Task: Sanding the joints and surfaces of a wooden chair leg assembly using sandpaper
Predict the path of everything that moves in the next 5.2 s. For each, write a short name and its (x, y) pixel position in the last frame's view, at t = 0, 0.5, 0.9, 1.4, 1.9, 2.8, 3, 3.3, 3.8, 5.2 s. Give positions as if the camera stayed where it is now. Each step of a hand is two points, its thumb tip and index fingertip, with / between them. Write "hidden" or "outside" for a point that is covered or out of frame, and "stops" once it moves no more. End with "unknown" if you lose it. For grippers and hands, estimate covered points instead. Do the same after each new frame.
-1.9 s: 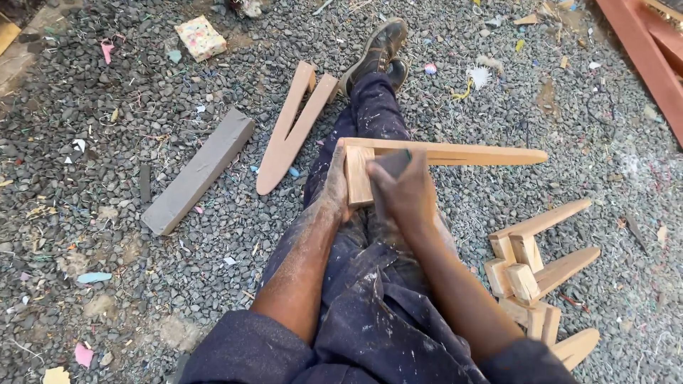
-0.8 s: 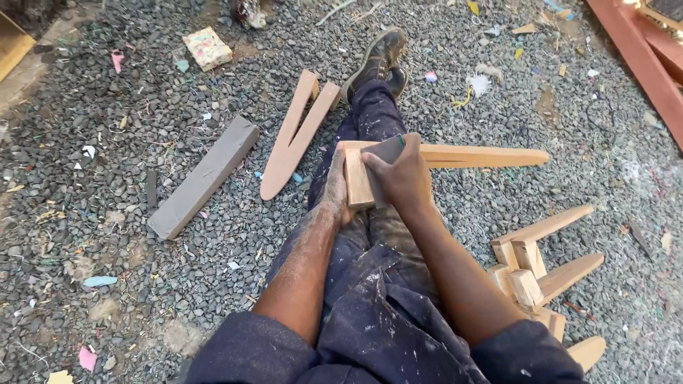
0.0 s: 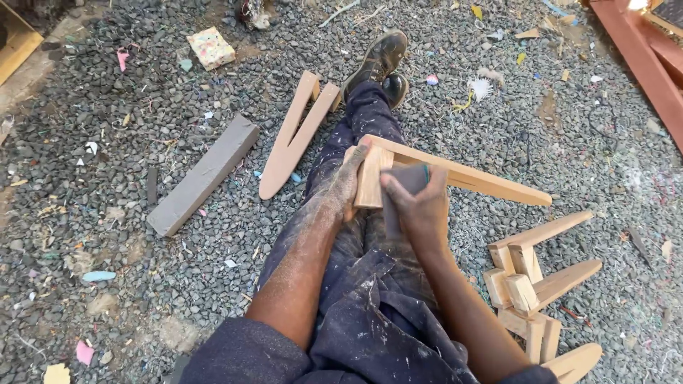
wooden chair leg assembly: (450, 173) (451, 177) (444, 178) (450, 178) (450, 180) (464, 215) (455, 207) (469, 216) (465, 212) (447, 192)
folded dark sandpaper: (404, 183) (405, 196) (400, 198) (407, 184) (401, 163) (401, 165) (386, 181) (395, 172) (391, 173) (371, 210)
left hand: (367, 140)/(366, 154) (370, 143)/(373, 158) (378, 143)/(378, 156) (378, 146)/(376, 161) (372, 143)/(367, 153) (375, 147)/(384, 173) (372, 145)/(384, 169) (369, 152)/(375, 176) (372, 147)/(379, 168) (375, 144)/(379, 167)
right hand: (378, 176)/(414, 175) (378, 188)/(415, 188) (379, 191)/(416, 191) (379, 174)/(414, 174) (382, 154)/(419, 151) (385, 173)/(412, 141) (369, 195)/(391, 157) (380, 190)/(396, 147) (378, 189)/(393, 146) (383, 226)/(370, 212)

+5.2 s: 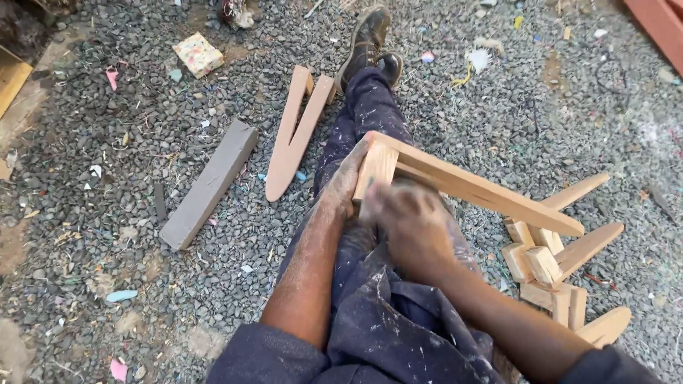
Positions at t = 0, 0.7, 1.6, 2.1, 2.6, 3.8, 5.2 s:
wooden chair leg assembly: (448, 178) (449, 179) (427, 151) (429, 150) (430, 140) (420, 146) (419, 149)
folded dark sandpaper: (371, 205) (395, 183) (380, 218) (388, 215) (416, 182) (403, 192) (395, 178)
left hand: (369, 136)/(377, 158) (371, 143)/(381, 162) (350, 151)/(361, 159) (353, 149)/(357, 159) (355, 138)/(367, 153) (358, 141)/(362, 154) (360, 142)/(366, 155)
right hand: (385, 220)/(371, 207) (400, 207)/(396, 172) (391, 236)/(374, 206) (379, 232)/(388, 197) (393, 197)/(430, 160) (388, 195)/(400, 189) (380, 184)/(395, 185)

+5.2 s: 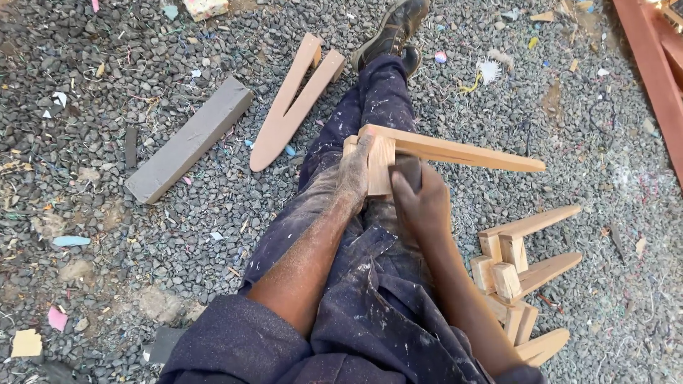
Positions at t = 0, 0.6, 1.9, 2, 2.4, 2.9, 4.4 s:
folded dark sandpaper: (407, 173) (403, 160) (401, 173) (399, 160) (402, 171) (399, 197) (401, 189)
right hand: (390, 176)/(404, 181) (391, 157)/(401, 162) (382, 175)/(399, 175) (383, 159)/(397, 160) (385, 173)/(394, 173) (384, 201)/(395, 205) (385, 187)/(393, 177)

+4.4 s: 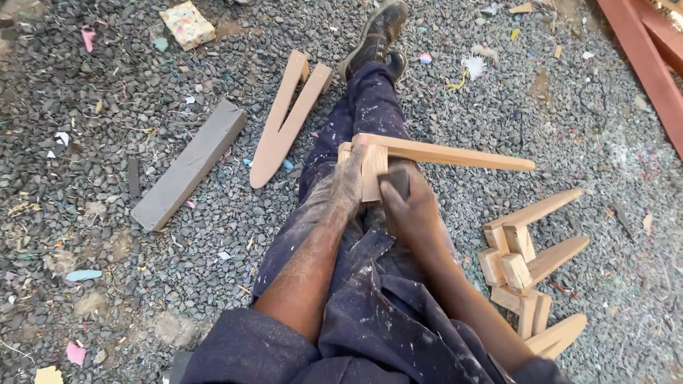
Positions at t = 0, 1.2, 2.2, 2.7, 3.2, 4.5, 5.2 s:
folded dark sandpaper: (395, 187) (394, 164) (390, 203) (392, 184) (391, 163) (386, 181) (382, 168)
right hand: (379, 186)/(386, 176) (377, 166)/(387, 172) (377, 199)/(387, 200) (374, 176)/(383, 180) (375, 162)/(389, 166) (370, 178)/(385, 174) (367, 173)/(381, 166)

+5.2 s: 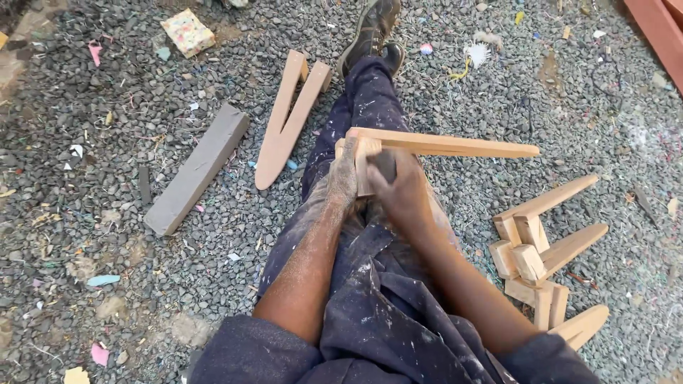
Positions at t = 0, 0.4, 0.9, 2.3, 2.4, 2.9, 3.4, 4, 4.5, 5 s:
wooden chair leg assembly: (425, 143) (427, 147) (417, 151) (430, 148) (430, 148) (431, 149) (435, 147) (431, 149) (439, 147) (452, 150)
folded dark sandpaper: (382, 166) (402, 189) (403, 183) (381, 182) (386, 176) (376, 187) (395, 165) (375, 179) (387, 156) (407, 154)
left hand: (360, 130)/(367, 152) (365, 130)/(366, 148) (384, 147)/(376, 155) (352, 136)/(360, 151) stops
right hand: (367, 173)/(381, 164) (385, 189)/(397, 184) (398, 173)/(400, 175) (377, 191)/(377, 172) (374, 190)/(383, 157) (382, 207)/(373, 169) (382, 187)/(409, 142) (372, 212)/(377, 164) (386, 190)/(395, 142) (387, 183)/(431, 134)

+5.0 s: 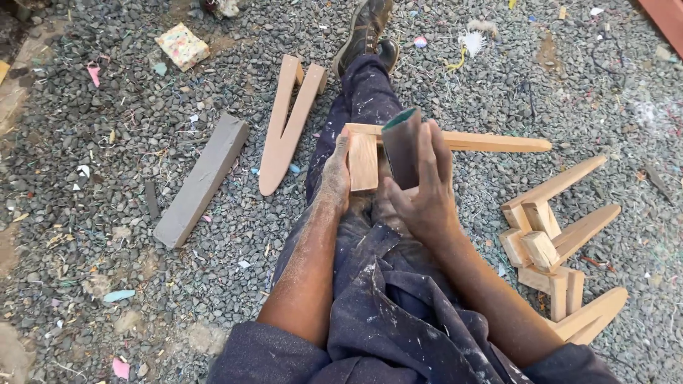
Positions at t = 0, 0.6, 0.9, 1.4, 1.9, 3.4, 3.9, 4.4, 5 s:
wooden chair leg assembly: (450, 141) (433, 140) stops
folded dark sandpaper: (402, 147) (390, 162) (384, 178) (389, 182) (372, 179) (402, 166) (370, 191) (362, 202) (366, 175)
right hand: (384, 178)/(424, 125) (391, 195)/(399, 141) (394, 210)/(381, 164) (387, 192)/(387, 171) (365, 196)/(370, 163) (386, 171)/(416, 166) (375, 201)/(365, 172) (361, 221)/(362, 179) (353, 189)/(367, 151)

